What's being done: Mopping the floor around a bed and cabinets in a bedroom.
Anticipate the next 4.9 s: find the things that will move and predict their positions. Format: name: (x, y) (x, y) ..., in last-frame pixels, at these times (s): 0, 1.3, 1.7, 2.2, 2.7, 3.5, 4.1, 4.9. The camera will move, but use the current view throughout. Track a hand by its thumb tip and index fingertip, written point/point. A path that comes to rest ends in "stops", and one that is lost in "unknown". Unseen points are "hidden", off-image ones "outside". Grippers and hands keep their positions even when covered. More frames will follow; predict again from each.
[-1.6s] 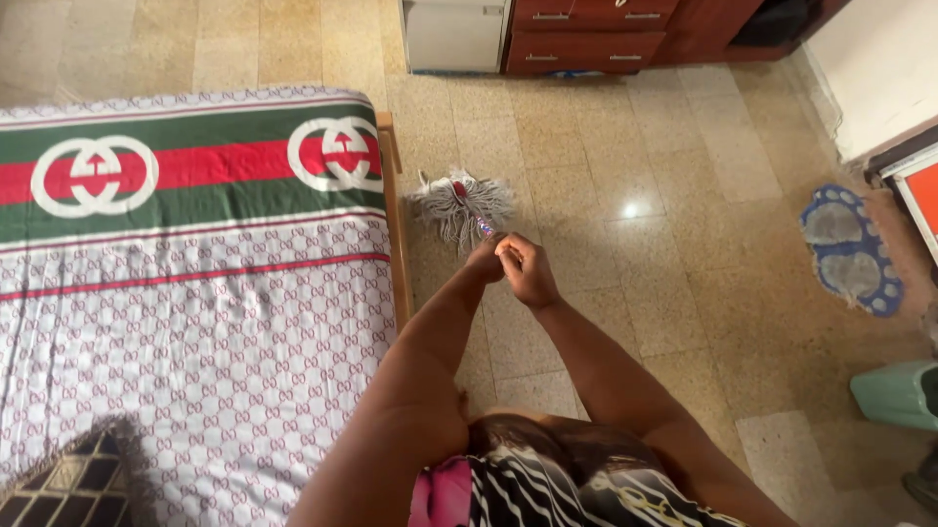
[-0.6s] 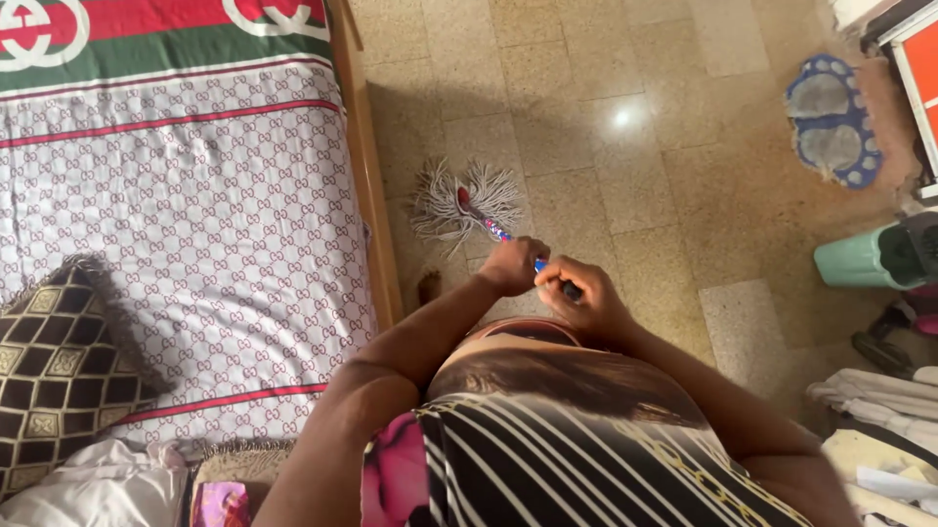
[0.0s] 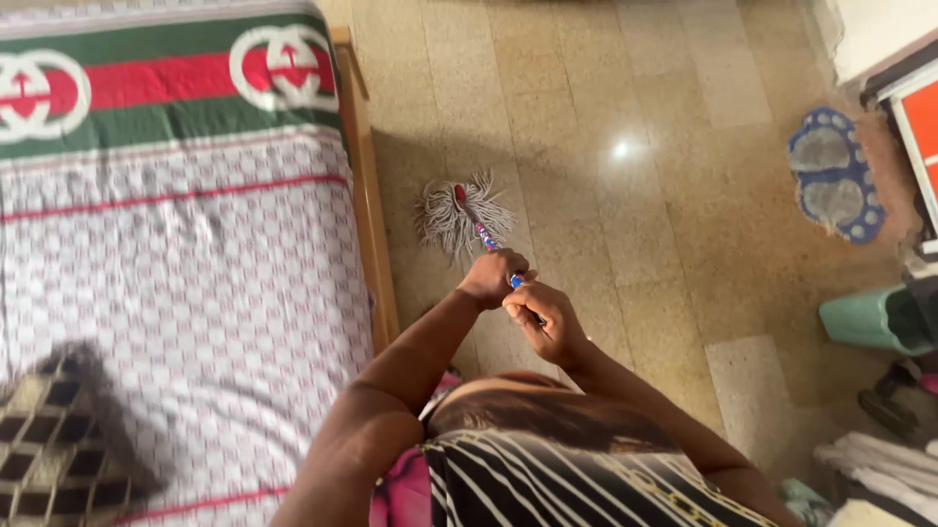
string mop with patterned handle: (479, 227) (475, 199) (485, 288) (473, 253) (451, 125) (446, 107) (496, 275) (483, 243)
left hand: (534, 275)/(519, 276) (530, 252)/(526, 244) (551, 338)/(544, 328) (521, 303)/(508, 303) (494, 169)/(495, 162) (514, 156)/(510, 150) (577, 323)/(574, 313) (562, 284)/(567, 271)
right hand: (514, 302)/(513, 305) (524, 246)/(517, 251) (559, 365)/(550, 369) (507, 340)/(504, 338) (483, 142)/(477, 145) (509, 121)/(500, 132) (584, 355)/(580, 345) (580, 293)/(569, 287)

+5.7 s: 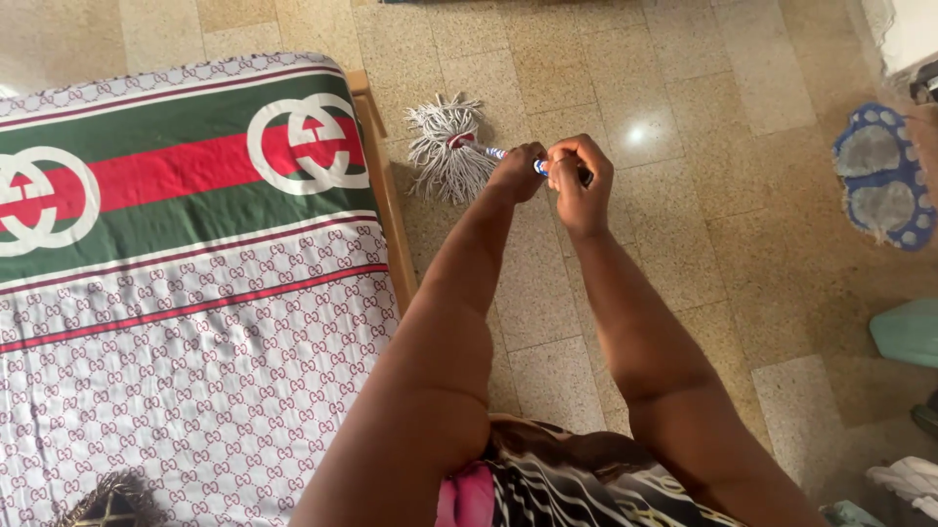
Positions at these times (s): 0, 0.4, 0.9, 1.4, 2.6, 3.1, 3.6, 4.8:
string mop with patterned handle: (485, 149) (518, 199) (578, 415) (598, 432) (549, 121) (606, 301) (644, 417) (634, 128)
left hand: (548, 170)/(542, 161) (583, 241)/(576, 232) (641, 445)/(631, 429) (628, 458)/(633, 444) (564, 197)/(563, 184) (640, 363)/(623, 349) (663, 458)/(666, 447) (616, 203)/(619, 186)
right hand: (560, 152)/(552, 160) (617, 252)/(607, 259) outside outside (574, 200)/(572, 202) (682, 428)/(673, 423) outside (637, 199)/(634, 194)

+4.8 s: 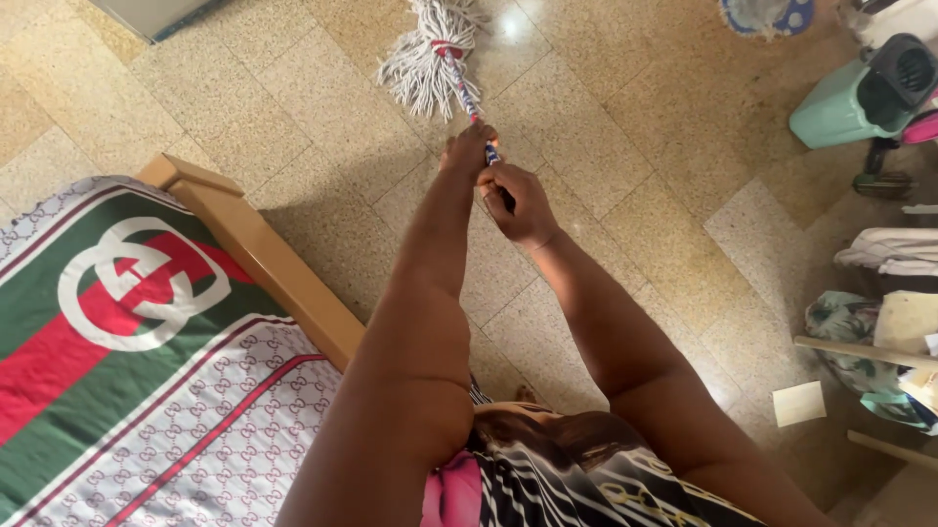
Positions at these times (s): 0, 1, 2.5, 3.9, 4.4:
string mop with patterned handle: (463, 91) (595, 384) (518, 51) (627, 351) (601, 260)
left hand: (500, 160)/(494, 142) (658, 410)/(644, 398) (543, 131)/(534, 118) (656, 354)/(647, 343) (637, 276)/(621, 280)
right hand: (489, 191)/(483, 187) (722, 520)/(709, 508) (547, 145)/(543, 137) (759, 475)/(735, 468) (692, 381)/(689, 379)

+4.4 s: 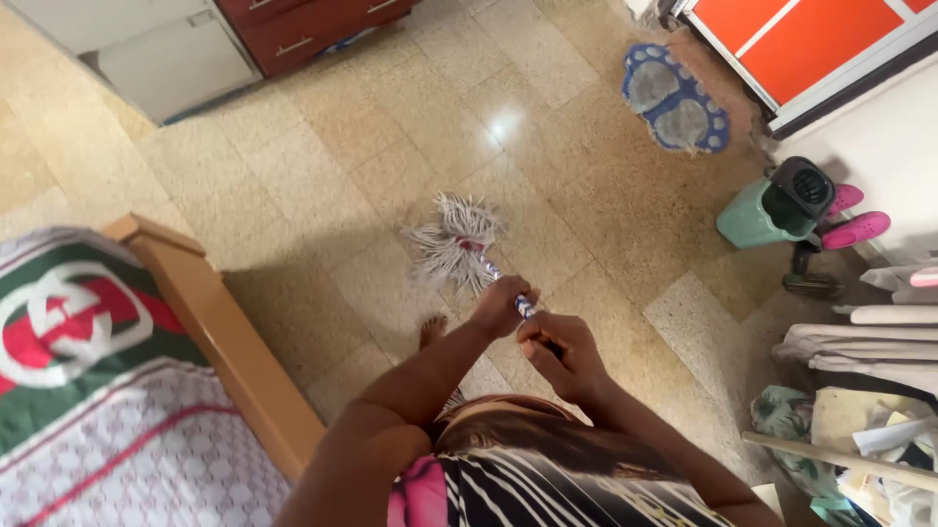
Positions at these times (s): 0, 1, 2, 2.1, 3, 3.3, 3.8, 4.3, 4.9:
string mop with patterned handle: (482, 261) (483, 108) (517, 307) (519, 291) (499, 69) (501, 57) (510, 185) (525, 279) (531, 153)
left hand: (535, 291)/(523, 296) (510, 195)/(514, 170) (571, 359)/(555, 358) (568, 342)/(555, 342) (520, 154)/(521, 134) (531, 154)/(523, 136) (566, 264)/(550, 256) (579, 334)/(578, 323) (558, 231)/(562, 221)
right hand: (526, 342)/(526, 342) (504, 165)/(498, 167) (576, 415)/(570, 410) (572, 395)/(568, 391) (507, 113)/(504, 115) (517, 113)/(513, 112) (571, 264)/(564, 266) (613, 350)/(604, 351) (562, 227)/(559, 229)

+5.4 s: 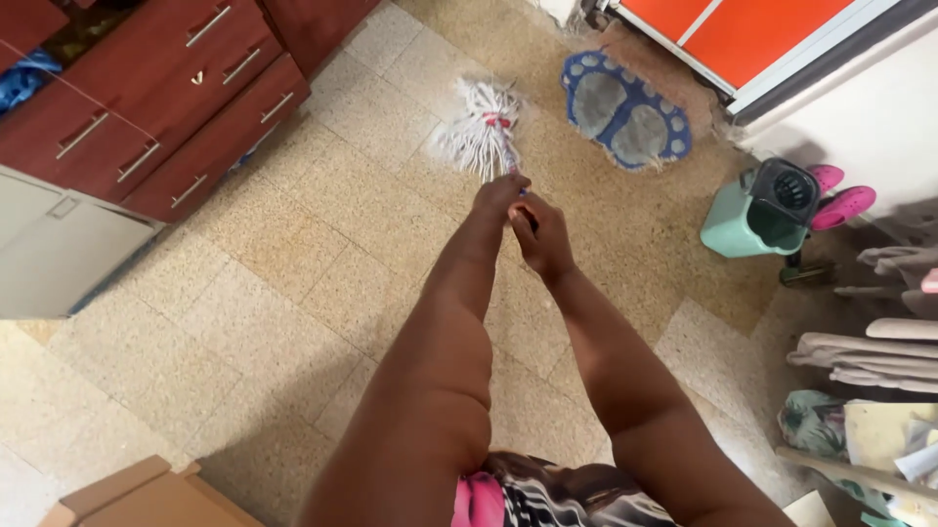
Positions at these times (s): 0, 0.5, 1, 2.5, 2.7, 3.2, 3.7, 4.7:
string mop with patterned handle: (503, 146) (512, 199) (558, 438) (385, 144) (388, 161) (421, 331) (447, 455) (318, 206)
left hand: (524, 207)/(528, 184) (558, 265)/(553, 262) (657, 471)/(643, 459) (454, 196)/(446, 193) (455, 214)/(453, 214) (503, 368)/(489, 367) (521, 446)/(524, 437) (400, 244)/(403, 238)
right hand: (513, 214)/(513, 213) (563, 294)/(559, 293) outside (428, 215)/(424, 217) (438, 241)/(436, 245) (506, 455)/(502, 449) outside (372, 288)/(368, 290)

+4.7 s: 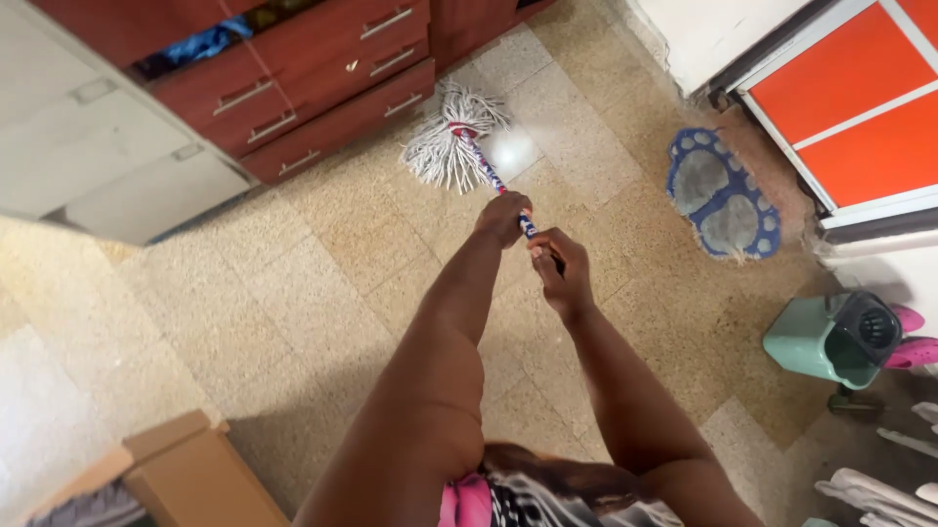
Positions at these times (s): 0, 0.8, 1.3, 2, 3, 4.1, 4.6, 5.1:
string mop with patterned handle: (481, 161) (461, 275) (498, 502) (454, 355) (388, 225) (404, 513) (301, 402) (242, 313)
left hand: (524, 221)/(529, 216) (527, 308)/(517, 307) (572, 468)/(560, 463) (520, 360)/(509, 361) (483, 247)/(476, 247) (500, 460)/(491, 463) (410, 359)/(407, 366) (350, 302)/(345, 304)
right hand: (539, 251)/(534, 253) (561, 379)/(551, 382) outside (531, 474)/(526, 472) (491, 273)/(484, 274) outside (415, 456)/(408, 459) (324, 375)/(321, 375)

